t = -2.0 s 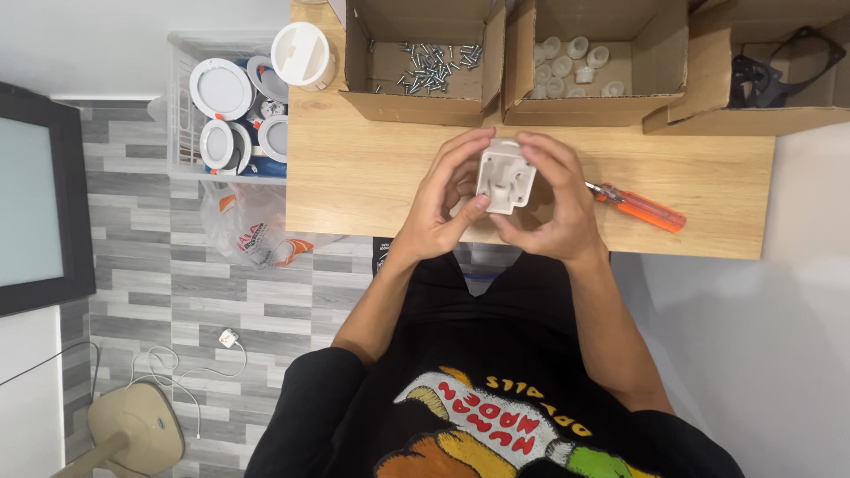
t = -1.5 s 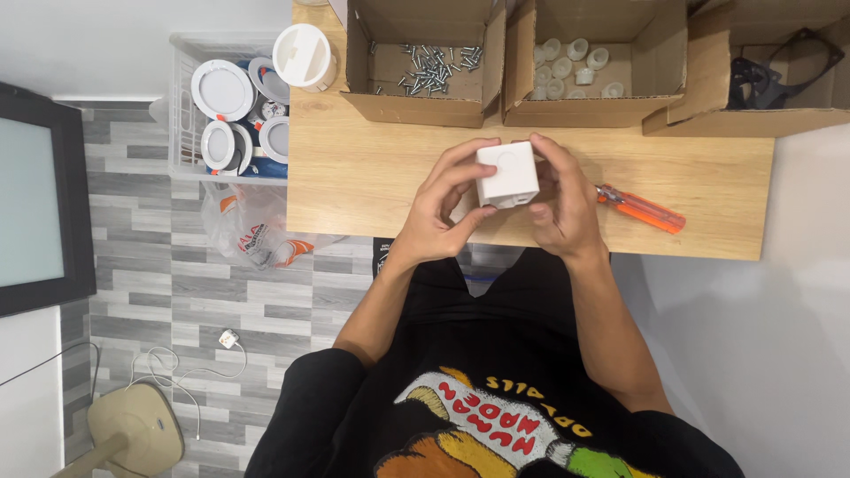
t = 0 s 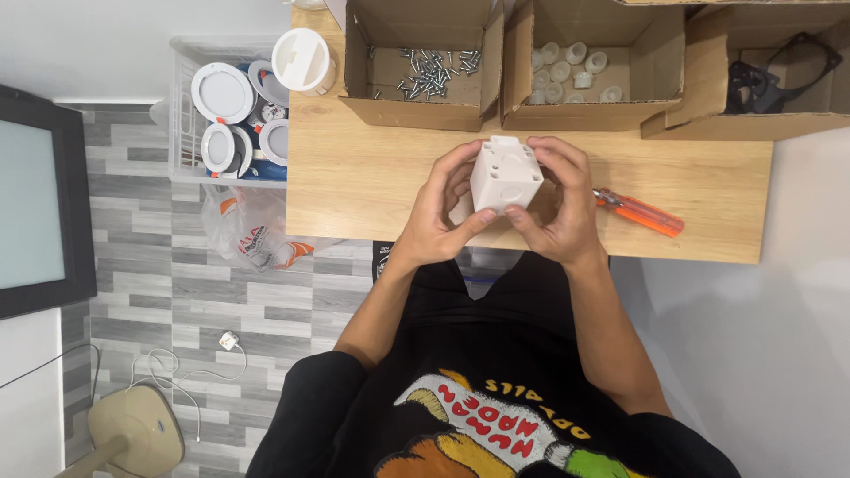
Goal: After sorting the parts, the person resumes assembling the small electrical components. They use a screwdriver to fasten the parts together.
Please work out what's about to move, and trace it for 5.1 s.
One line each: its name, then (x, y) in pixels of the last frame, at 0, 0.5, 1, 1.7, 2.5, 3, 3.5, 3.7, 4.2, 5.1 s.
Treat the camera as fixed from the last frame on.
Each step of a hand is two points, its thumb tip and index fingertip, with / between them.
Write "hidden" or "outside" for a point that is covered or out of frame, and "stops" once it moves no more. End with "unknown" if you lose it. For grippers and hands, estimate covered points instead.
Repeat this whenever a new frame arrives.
left hand: (495, 214)/(476, 141) (507, 223)/(481, 146) (508, 210)/(482, 142) (497, 209)/(493, 175) (497, 210)/(493, 168) (506, 216)/(505, 169) (507, 211)/(510, 175) (500, 210)/(502, 177) (323, 168)/(324, 151) (321, 111)/(299, 85)
right hand: (509, 204)/(540, 146) (515, 208)/(539, 141) (504, 207)/(533, 144) (531, 204)/(528, 144) (509, 213)/(516, 158) unknown

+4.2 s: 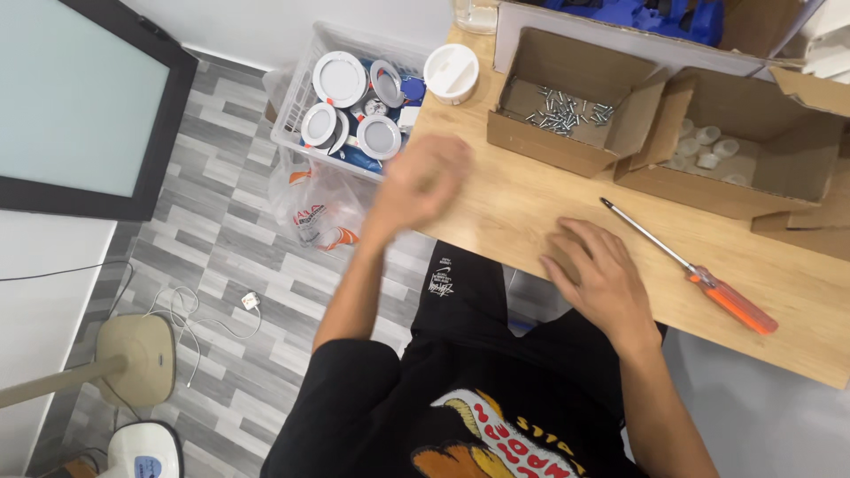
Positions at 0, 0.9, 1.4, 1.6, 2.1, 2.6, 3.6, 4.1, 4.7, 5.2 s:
white socket box with blue cover: hidden hidden hidden (407, 112) (339, 104) (526, 222) (579, 248) stops
translucent round plastic cap: hidden hidden hidden hidden hidden (529, 217) (594, 245) stops
left hand: (459, 169)/(468, 154) (434, 120)/(423, 92) (433, 119)/(422, 98) (422, 126)/(410, 107) (330, 93)/(326, 85) (538, 255)/(548, 195) (596, 258)/(610, 239) (606, 269)/(605, 235) (595, 263)/(607, 229) (593, 260)/(588, 236)
right hand: (548, 258)/(553, 239) (547, 248)/(551, 232) (547, 246)/(552, 232) (546, 248)/(551, 233) (546, 254)/(554, 240) (564, 271)/(586, 228) (572, 267)/(597, 225) stops

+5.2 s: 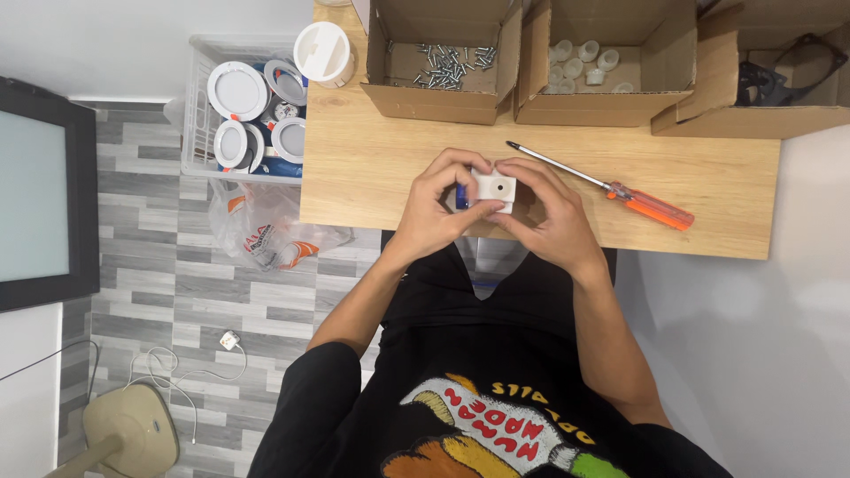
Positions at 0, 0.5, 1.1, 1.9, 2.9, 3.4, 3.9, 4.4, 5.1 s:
white socket box with blue cover: (486, 193) (485, 194) (488, 195) (491, 195) (488, 194) (486, 196) (485, 213) (494, 186) (491, 194)
orange-handled screwdriver: (606, 189) (606, 189) (606, 189) (606, 189) (606, 189) (606, 189) (606, 189) (612, 189) (638, 232)
translucent round plastic cap: (501, 187) (500, 188) (503, 172) (535, 127) (598, 57) hidden hidden hidden hidden
left hand: (502, 205)/(489, 182) (507, 201)/(501, 179) (506, 174)/(520, 157) (529, 132)/(554, 97) (620, 65)/(615, 54) (576, 36)/outside (473, 217)/(522, 202) (497, 217)/(515, 165) (523, 220)/(482, 165)
right hand: (487, 214)/(498, 166) (486, 214)/(497, 166) (489, 215)/(501, 169) (484, 218)/(500, 167) (488, 219)/(501, 172) (488, 220)/(500, 174) (579, 216)/(609, 175) (632, 214)/(648, 198) (703, 256)/(706, 250)

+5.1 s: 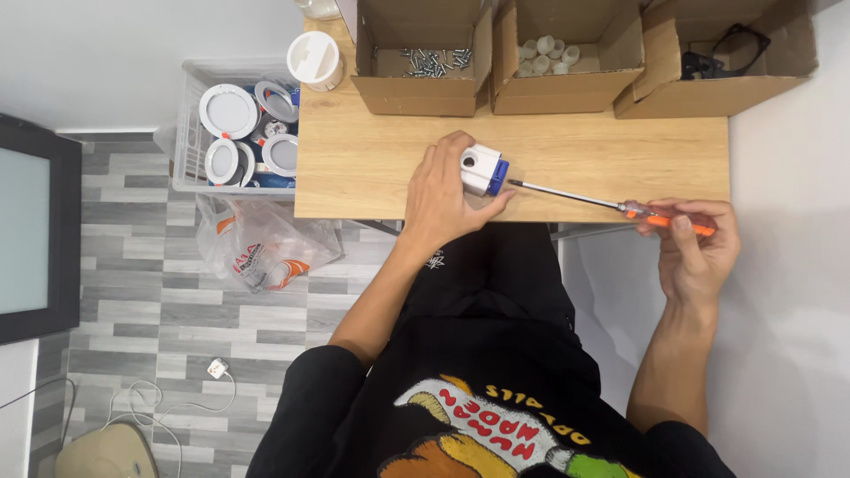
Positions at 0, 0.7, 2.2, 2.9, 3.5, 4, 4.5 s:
orange-handled screwdriver: (618, 206) (603, 204) stops
right hand: (678, 216)/(680, 211) (660, 208)/(663, 205) (647, 212)/(657, 199) (645, 205)/(643, 197) (644, 204)/(643, 198) (651, 197)/(635, 198) (640, 220)/(661, 203)

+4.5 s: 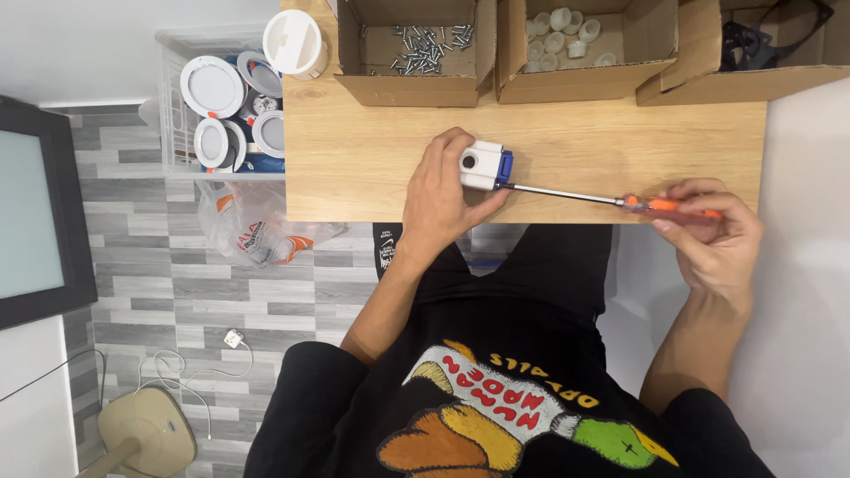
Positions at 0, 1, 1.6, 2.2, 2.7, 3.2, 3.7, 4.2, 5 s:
orange-handled screwdriver: (616, 202) (611, 211) (614, 206) (616, 209) (615, 210) (630, 211) (645, 214) (651, 203) (654, 201)
left hand: (508, 188)/(471, 140) (507, 188)/(471, 141) (507, 188)/(471, 141) (506, 188)/(471, 140) (506, 187)/(470, 141) (512, 198)/(506, 176) (473, 146)/(486, 145) (490, 141)/(486, 113) (514, 195)/(512, 151)
right hand: (656, 225)/(682, 210) (663, 213)/(645, 210) (660, 230)/(668, 212) (652, 236)/(668, 227) (657, 236)/(668, 241) (670, 240)/(686, 247) (684, 243)/(704, 250) (703, 231)/(721, 225) (737, 215)/(731, 207)

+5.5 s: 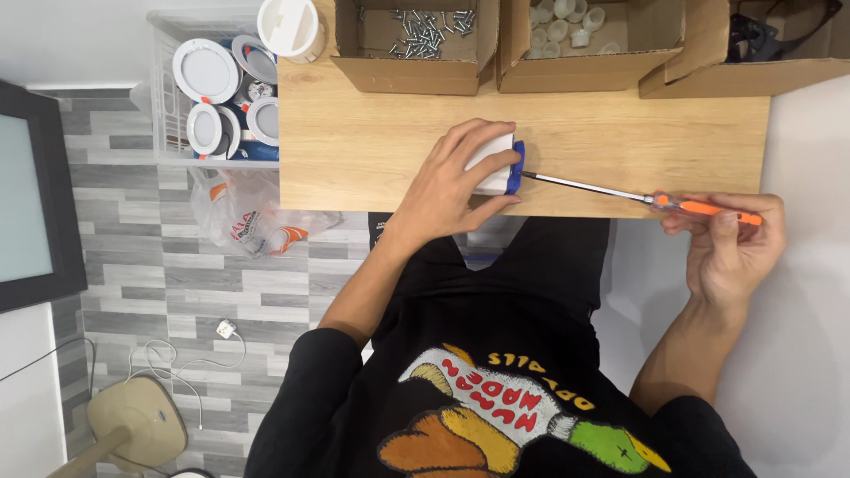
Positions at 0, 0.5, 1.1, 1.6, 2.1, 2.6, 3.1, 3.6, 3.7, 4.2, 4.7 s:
orange-handled screwdriver: (645, 199) (640, 202) (630, 204) (632, 205) (626, 210) (629, 202) (629, 201) (627, 205) (630, 203) (628, 203) (636, 200)
right hand: (727, 210)/(718, 204) (719, 211)/(711, 203) (693, 213)/(688, 204) (671, 221)/(696, 217) (681, 205)/(664, 212) (665, 227)/(687, 192) (675, 214)/(684, 201) (687, 199)/(672, 203) (683, 210)/(682, 197) (699, 196)/(676, 195) (684, 221)/(713, 203)

